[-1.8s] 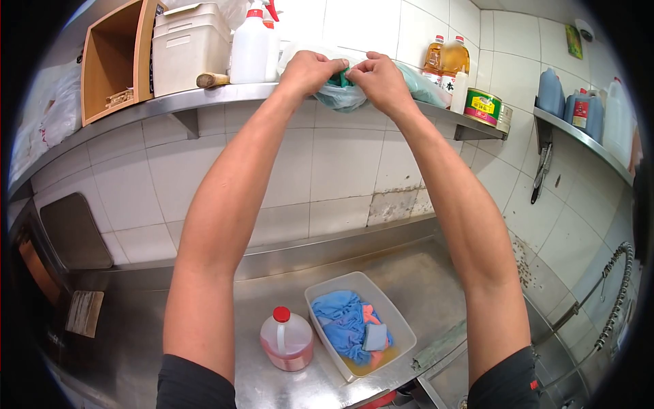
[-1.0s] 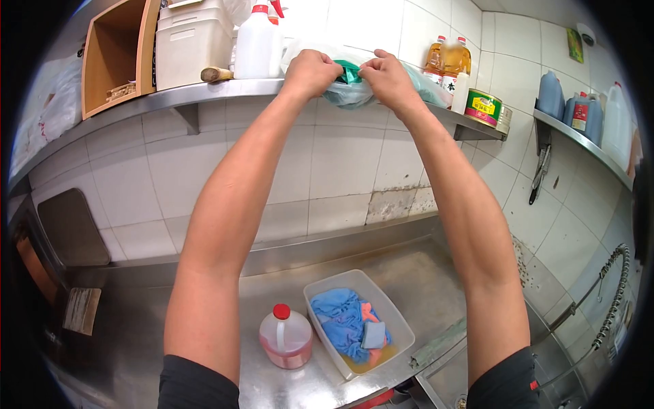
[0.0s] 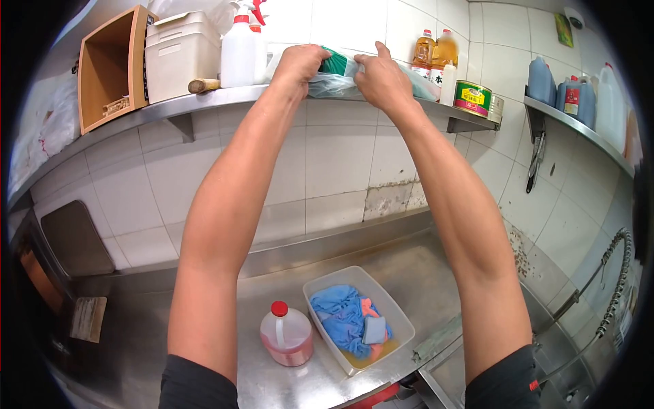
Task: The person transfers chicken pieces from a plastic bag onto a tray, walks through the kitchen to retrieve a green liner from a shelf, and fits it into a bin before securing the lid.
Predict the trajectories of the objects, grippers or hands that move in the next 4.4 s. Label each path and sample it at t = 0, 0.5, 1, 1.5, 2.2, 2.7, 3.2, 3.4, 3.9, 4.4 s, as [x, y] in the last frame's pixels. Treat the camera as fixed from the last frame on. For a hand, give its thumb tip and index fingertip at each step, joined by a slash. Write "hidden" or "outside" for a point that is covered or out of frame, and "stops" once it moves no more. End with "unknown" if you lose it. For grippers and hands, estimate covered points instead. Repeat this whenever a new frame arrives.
green plastic bin liner: [333, 63] [329, 61] [323, 71] [327, 80] [326, 77] [316, 84] [320, 77] [319, 85] [315, 43] [330, 32]
clear plastic pack of green liners: [363, 79] [368, 77] [364, 76] [379, 77] [364, 75] [369, 76] [370, 74] [375, 75] [365, 63] [376, 65]
left hand: [332, 50]/[330, 57] [326, 36]/[322, 41] [329, 49]/[321, 53] [341, 62]/[329, 70] [313, 82]/[316, 80] [315, 90]/[311, 81] [302, 74]/[297, 74] [313, 60]/[316, 55] [297, 19]/[285, 24] [313, 45]/[306, 34]
right hand: [361, 73]/[360, 61] [354, 84]/[359, 64] [339, 88]/[352, 50] [327, 102]/[339, 60] [351, 57]/[359, 52] [325, 66]/[333, 74] [345, 61]/[338, 69] [331, 70]/[332, 70] [315, 89]/[313, 78] [324, 87]/[323, 72]

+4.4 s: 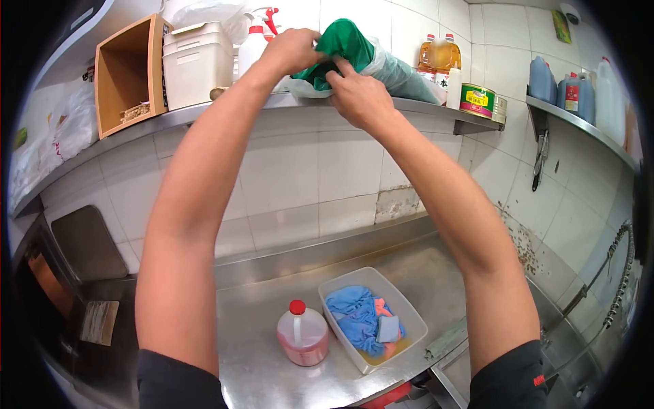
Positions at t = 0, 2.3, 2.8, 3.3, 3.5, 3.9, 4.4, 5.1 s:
green plastic bin liner: [342, 43] hidden hidden hidden [336, 57] [317, 36] [357, 26] [590, 67]
clear plastic pack of green liners: [386, 74] hidden hidden [347, 79] [347, 79] [368, 92] [385, 78] [369, 65]

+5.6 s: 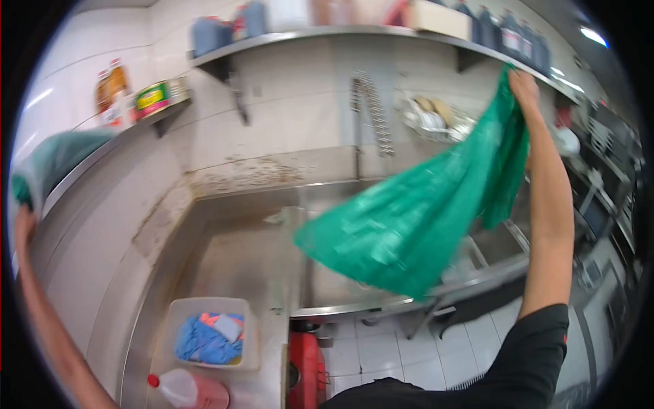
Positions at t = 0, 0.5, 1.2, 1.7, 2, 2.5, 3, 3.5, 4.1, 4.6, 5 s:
green plastic bin liner: [424, 215] [562, 199] [578, 281] [606, 271] [608, 288] [620, 282] hidden hidden hidden hidden hidden
left hand: [30, 204]/[28, 207] [484, 263]/[475, 237] [546, 233]/[546, 231] [603, 254]/[604, 261] [616, 277]/[615, 282] [624, 275]/[623, 274] unknown
right hand: [510, 68]/[516, 71] [592, 131]/[589, 137] [609, 295]/[608, 295] [605, 276]/[613, 273] [615, 292]/[616, 294] unknown

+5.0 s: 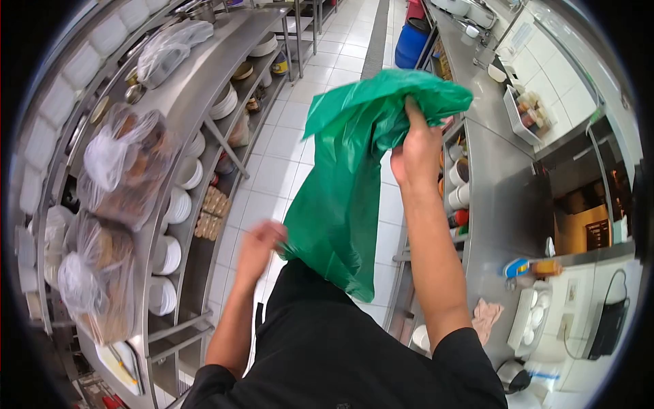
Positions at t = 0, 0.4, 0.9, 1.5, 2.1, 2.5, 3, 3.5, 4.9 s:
green plastic bin liner: [345, 179] [363, 46] [346, 8] outside outside outside outside outside outside
left hand: [275, 233]/[280, 234] [360, 129]/[358, 132] [377, 13]/[379, 10] outside outside outside outside outside outside
right hand: [410, 98]/[406, 90] outside [427, 23]/[429, 30] outside outside outside outside outside outside

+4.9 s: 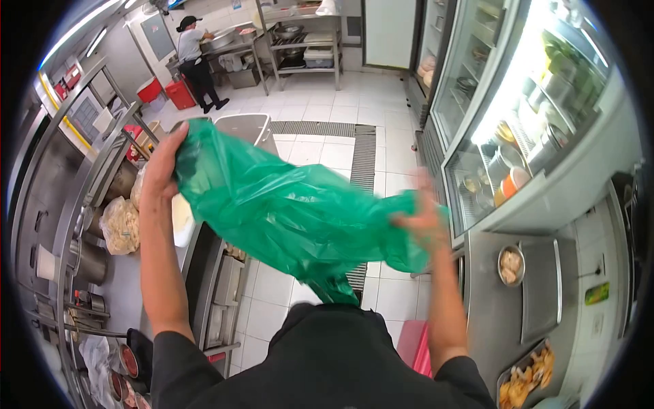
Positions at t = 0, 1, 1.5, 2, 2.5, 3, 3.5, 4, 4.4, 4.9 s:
green plastic bin liner: [291, 210] [238, 49] [214, 91] [243, 113] [240, 109] [234, 113] [231, 133] [243, 152] [239, 149] [222, 131]
left hand: [184, 123]/[198, 132] [162, 18]/[167, 16] [180, 73]/[183, 78] [213, 126]/[213, 131] [239, 125]/[236, 129] [215, 136]/[213, 141] [193, 149]/[196, 153] [201, 173]/[201, 178] [206, 170]/[211, 174] [234, 133]/[229, 135]
right hand: [394, 221]/[414, 183] [297, 2]/[300, 5] [254, 49]/[256, 51] [227, 78]/[227, 80] [218, 67]/[217, 70] [214, 76]/[215, 79] [223, 99]/[226, 100] [222, 120]/[225, 120] [236, 121]/[241, 124] [247, 108]/[242, 110]

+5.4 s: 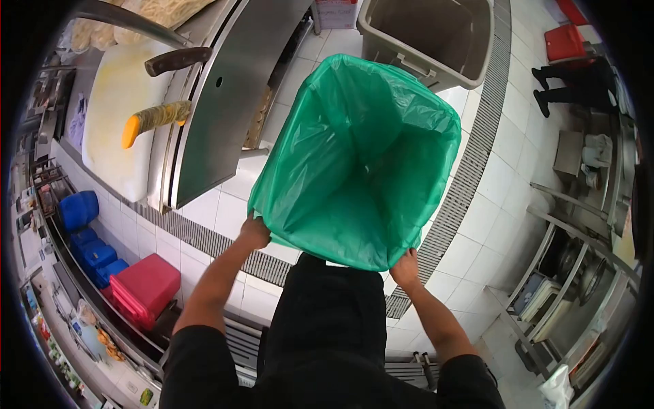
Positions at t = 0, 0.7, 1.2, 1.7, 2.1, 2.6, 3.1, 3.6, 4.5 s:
green plastic bin liner: [356, 166] [359, 164] [359, 164] [349, 159] [344, 157] stops
left hand: [267, 240]/[269, 230] [232, 212]/[241, 209] [236, 223]/[240, 222] [263, 192]/[261, 189] [267, 230]/[241, 236] [280, 247]/[278, 241] unknown
right hand: [389, 262]/[389, 254] [442, 251]/[435, 248] [442, 219]/[434, 225] [440, 131]/[436, 131] [467, 164]/[470, 158] outside [479, 7]/[472, 9] [499, 55]/[493, 56] unknown

